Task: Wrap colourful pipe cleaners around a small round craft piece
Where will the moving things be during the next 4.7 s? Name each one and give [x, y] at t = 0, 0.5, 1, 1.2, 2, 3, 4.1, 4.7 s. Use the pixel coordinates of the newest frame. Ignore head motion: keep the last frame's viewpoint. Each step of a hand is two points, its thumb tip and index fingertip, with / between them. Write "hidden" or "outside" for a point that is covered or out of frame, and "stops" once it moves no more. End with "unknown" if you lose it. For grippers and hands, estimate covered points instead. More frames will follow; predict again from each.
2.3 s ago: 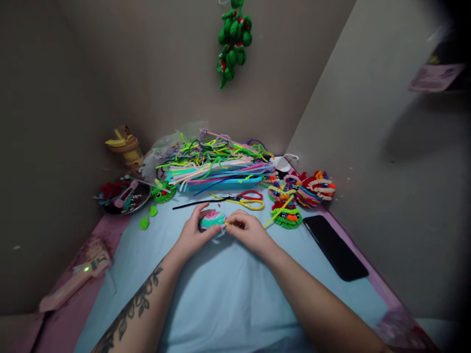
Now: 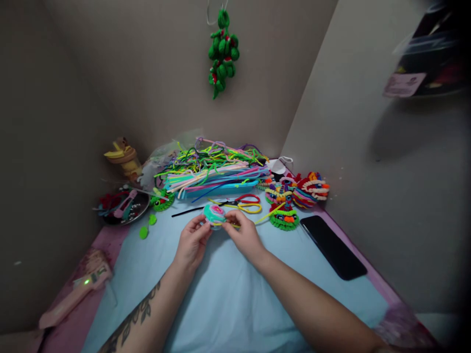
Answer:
round teal and pink craft piece: [215, 214] [204, 174] [208, 147] [209, 145] [214, 150] [193, 151] [201, 150] [211, 153]
yellow pipe cleaner: [262, 220] [225, 186] [220, 160] [217, 159] [219, 157] [214, 165] [233, 151] [227, 156]
left hand: [210, 223]/[205, 216] [197, 188]/[189, 180] [206, 159]/[198, 150] [206, 156]/[198, 151] [211, 155]/[203, 147] [192, 158]/[188, 154] [195, 156]/[190, 153] [200, 157]/[195, 155]
right hand: [224, 224]/[225, 218] [218, 188]/[218, 181] [225, 159]/[223, 155] [226, 159]/[224, 157] [223, 155]/[225, 150] [227, 169]/[222, 167] [255, 144]/[255, 144] [234, 153]/[239, 156]

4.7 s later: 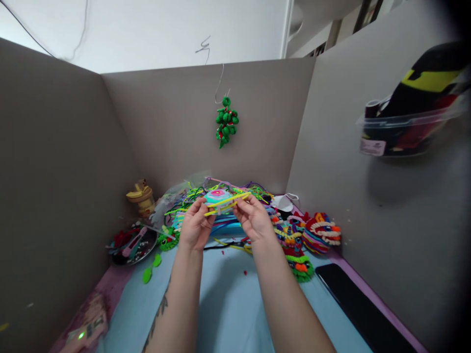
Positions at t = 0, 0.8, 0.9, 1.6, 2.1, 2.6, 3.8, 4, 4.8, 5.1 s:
round teal and pink craft piece: [217, 198] [212, 196] [213, 195] [207, 195] [200, 196] [212, 194] [219, 195] stops
yellow pipe cleaner: [231, 201] [217, 201] [216, 201] [213, 223] [221, 216] [250, 256] [258, 247] [255, 219] [249, 197] [245, 199]
left hand: [207, 203]/[203, 200] [205, 201]/[202, 199] [205, 201]/[202, 199] [213, 206]/[210, 201] [201, 203]/[199, 199] [218, 208]/[217, 205] [219, 207]/[215, 202] [220, 207]/[216, 203] [221, 207]/[217, 203] [215, 205]/[213, 201]
right hand: [237, 200]/[243, 200] [230, 203]/[232, 204] [229, 203]/[232, 205] [212, 222]/[202, 221] [204, 228]/[195, 229] [222, 203]/[225, 203] [229, 201]/[225, 203] [228, 201]/[223, 202] [239, 197]/[240, 202] [228, 201]/[229, 204]

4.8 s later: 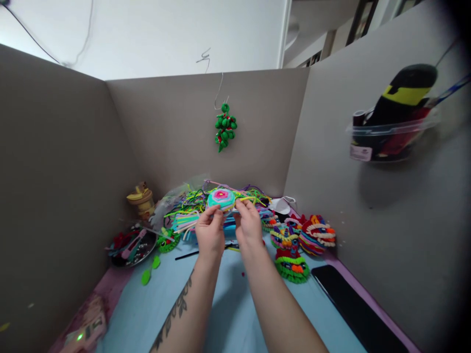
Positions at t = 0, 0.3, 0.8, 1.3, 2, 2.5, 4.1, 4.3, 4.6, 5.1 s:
round teal and pink craft piece: [221, 199] [219, 198] [225, 199] [231, 201] [232, 204] [223, 214] [203, 225] [203, 223] [209, 223] [209, 224]
yellow pipe cleaner: [247, 199] [243, 201] [243, 198] [245, 194] [251, 203] [227, 206] [193, 208] [194, 209] [200, 216] [199, 218]
left hand: [219, 209]/[216, 205] [214, 207]/[212, 203] [218, 206]/[211, 195] [222, 213]/[223, 207] [222, 218]/[226, 210] [216, 214]/[221, 202] [185, 209]/[197, 207] [188, 211]/[199, 209] [200, 210]/[205, 208] [200, 213]/[204, 214]
right hand: [237, 200]/[238, 204] [227, 203]/[228, 206] [232, 201]/[234, 210] [233, 203]/[235, 209] [224, 210]/[226, 214] [221, 226]/[223, 229] [210, 230]/[209, 222] [212, 230]/[211, 223] [223, 219]/[222, 210] [216, 230]/[217, 232]

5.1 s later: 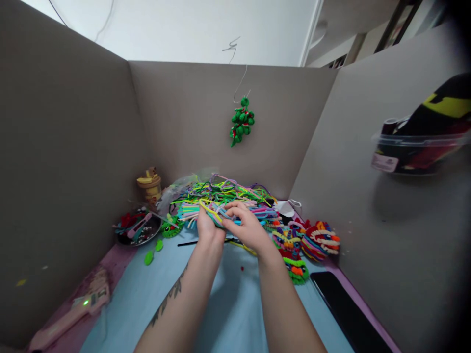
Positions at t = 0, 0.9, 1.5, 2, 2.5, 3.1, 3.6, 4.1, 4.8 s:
round teal and pink craft piece: [216, 214] [222, 211] [226, 206] [231, 212] [238, 209] [247, 198] [235, 200] [231, 198] [205, 187]
yellow pipe cleaner: [207, 207] [216, 195] [233, 187] [246, 202] [247, 202] [276, 204] [262, 200] [261, 200] [227, 190]
right hand: [223, 221]/[224, 222] [226, 211]/[229, 210] [237, 206]/[241, 199] [240, 209]/[237, 203] [247, 200]/[246, 198] [264, 201]/[267, 202] [246, 203]/[249, 201] [239, 202]/[239, 202] [240, 205]/[238, 206]

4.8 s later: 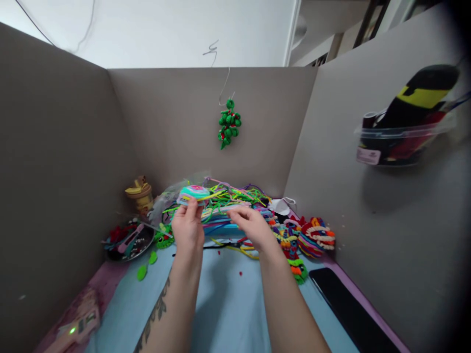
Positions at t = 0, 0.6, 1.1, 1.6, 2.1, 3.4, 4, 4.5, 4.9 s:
round teal and pink craft piece: [194, 194] [197, 196] [195, 197] [204, 203] [210, 201] [206, 198] [210, 201] [215, 201] [201, 200]
yellow pipe cleaner: [216, 196] [223, 202] [221, 201] [228, 194] [231, 201] [225, 204] [221, 199] [207, 205] [209, 197]
left hand: [197, 197]/[195, 199] [188, 200]/[188, 197] [187, 198]/[188, 196] [197, 199]/[198, 199] [200, 201]/[202, 198] [203, 197]/[203, 197] [202, 197]/[202, 198] [209, 200]/[207, 200] [207, 200]/[205, 203]
right hand: [231, 210]/[230, 210] [228, 212]/[230, 211] [232, 208]/[229, 210] [235, 205]/[232, 205] [225, 209]/[227, 211] [236, 206]/[234, 204] [231, 207]/[231, 202] [225, 211]/[224, 213] [227, 210]/[231, 199]

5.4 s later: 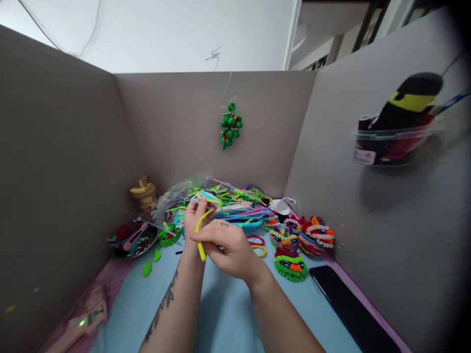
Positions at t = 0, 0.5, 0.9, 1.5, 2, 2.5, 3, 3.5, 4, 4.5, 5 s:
round teal and pink craft piece: [205, 200] [214, 199] [221, 196] [221, 197] [222, 197] [227, 200] [220, 199] [222, 200] [229, 199] stops
yellow pipe cleaner: [199, 227] [217, 201] [252, 215] [249, 194] [252, 215] [253, 210] [251, 204] [257, 198] [256, 199] [255, 200] [253, 205]
left hand: [209, 197]/[206, 201] [217, 200]/[214, 198] [218, 200]/[216, 197] [224, 202]/[220, 198] [224, 202]/[222, 197] [222, 202]/[225, 201] [218, 200]/[219, 204] [222, 201]/[225, 200] [227, 204]/[227, 204] stops
right hand: [208, 237]/[193, 237] [230, 208]/[226, 204] [231, 208]/[229, 210] [232, 205]/[234, 206] [233, 204]/[232, 206] [230, 205]/[228, 210] [230, 206]/[230, 208] [229, 205]/[230, 204] unknown

